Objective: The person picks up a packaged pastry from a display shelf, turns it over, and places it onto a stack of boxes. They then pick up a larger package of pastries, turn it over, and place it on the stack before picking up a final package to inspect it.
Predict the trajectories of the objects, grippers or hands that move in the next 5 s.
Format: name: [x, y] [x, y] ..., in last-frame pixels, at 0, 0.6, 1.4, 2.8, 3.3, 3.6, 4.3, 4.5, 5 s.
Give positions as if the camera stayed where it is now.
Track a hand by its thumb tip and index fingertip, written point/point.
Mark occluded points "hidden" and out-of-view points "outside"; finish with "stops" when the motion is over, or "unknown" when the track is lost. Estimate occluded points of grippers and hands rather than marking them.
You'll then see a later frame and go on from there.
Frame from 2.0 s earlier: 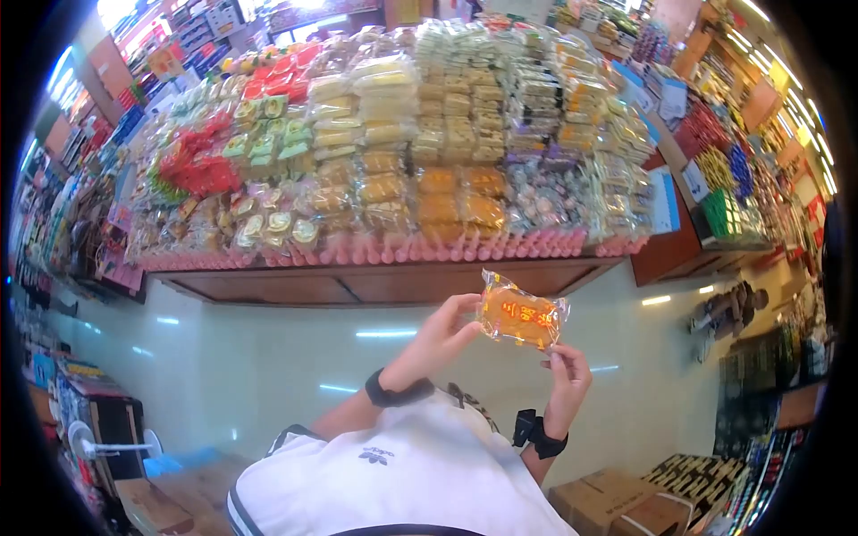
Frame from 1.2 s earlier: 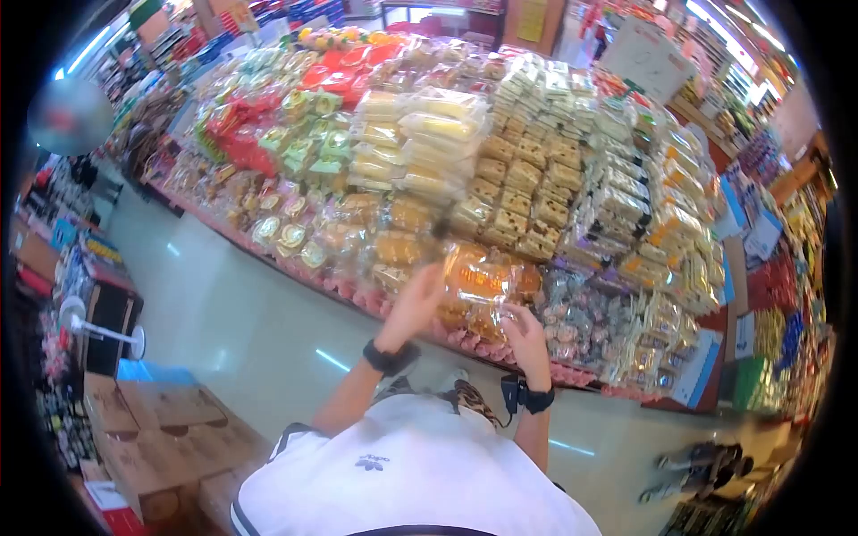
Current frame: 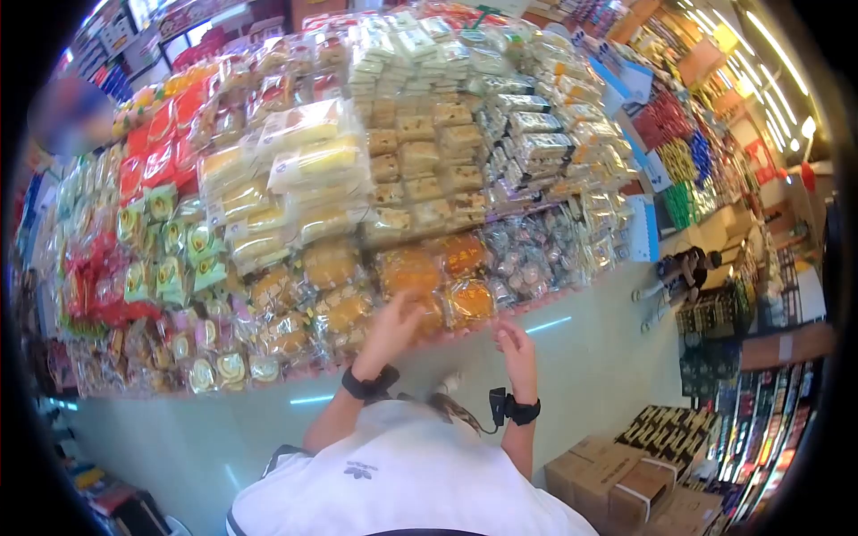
left hand: [425, 310]/[421, 292] [536, 393]/[540, 378] [574, 503]/[575, 500] outside outside outside outside outside outside
right hand: [502, 333]/[500, 322] [574, 430]/[574, 420] outside/[565, 534] outside outside outside outside outside outside

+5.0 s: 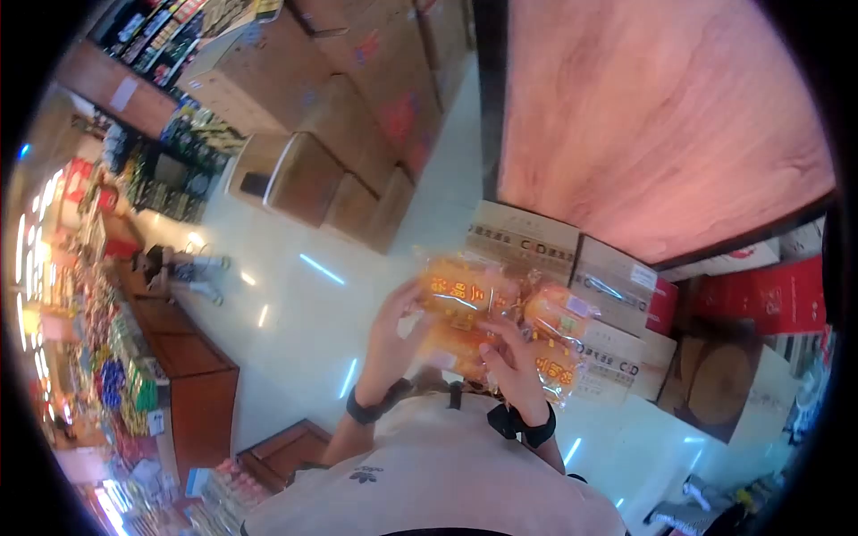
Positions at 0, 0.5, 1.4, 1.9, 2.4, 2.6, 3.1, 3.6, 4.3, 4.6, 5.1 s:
orange pastry in clear wrapper: [459, 291] [339, 383] [311, 526] outside outside outside stops
left hand: [429, 320]/[423, 287] [321, 437]/[296, 421] outside outside outside outside outside outside outside outside outside
right hand: [481, 350]/[480, 329] [364, 439]/[346, 422] outside outside outside outside outside outside outside outside outside

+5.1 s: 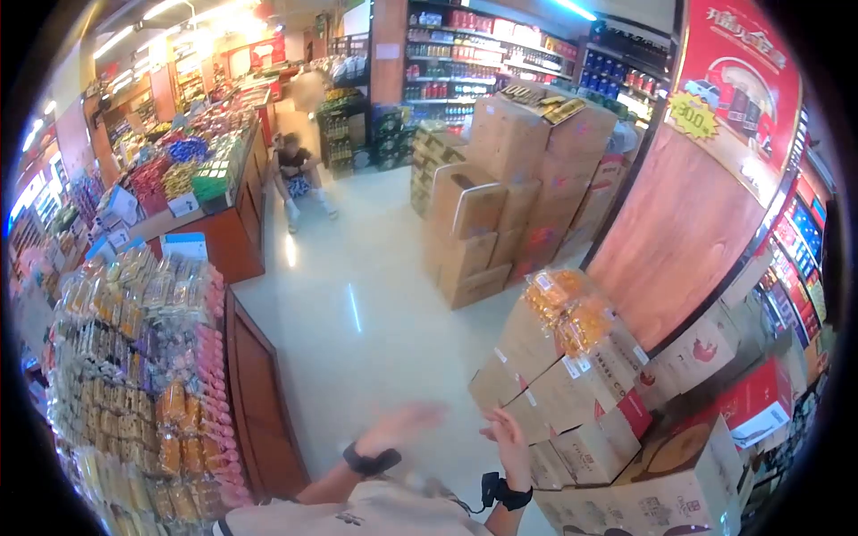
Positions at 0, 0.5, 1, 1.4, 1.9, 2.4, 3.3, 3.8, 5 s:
orange pastry in clear wrapper: [585, 326] [585, 326] [585, 326] [585, 326] [586, 332] [578, 308] [375, 321] [290, 350] [201, 388]
left hand: [435, 421]/[443, 407] [472, 376]/[477, 365] [500, 299]/[505, 299] [552, 295]/[558, 294] [590, 316]/[596, 300] [575, 290]/[575, 279] [349, 329]/[341, 318] [264, 357]/[257, 352] [172, 387]/[165, 390]
right hand: [495, 424]/[492, 411] [518, 391]/[514, 385] [537, 328]/[538, 323] [581, 342]/[585, 340] [605, 336]/[610, 338] [610, 306]/[608, 300] [403, 313]/[395, 301] [300, 325]/[291, 321] [178, 355]/[177, 359]

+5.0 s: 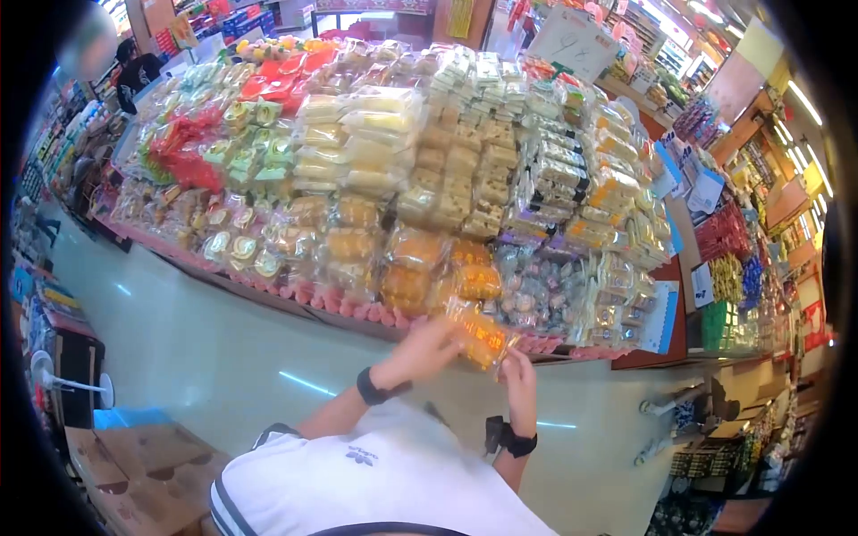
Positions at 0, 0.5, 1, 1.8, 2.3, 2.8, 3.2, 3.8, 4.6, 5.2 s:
orange pastry in clear wrapper: [479, 336] [460, 247] [460, 247] [460, 247] [460, 247] [460, 247] [460, 247] hidden hidden hidden
left hand: [461, 347]/[463, 328] [425, 253]/[422, 236] [432, 274]/[421, 257] [438, 299]/[429, 282] [415, 316]/[427, 306] [452, 388]/[465, 375] [452, 504]/[465, 497] outside outside outside
right hand: [508, 359]/[508, 346] [504, 302]/[511, 293] [515, 286]/[513, 278] [529, 298]/[525, 290] [495, 374]/[499, 365] [494, 470]/[501, 462] outside outside outside outside

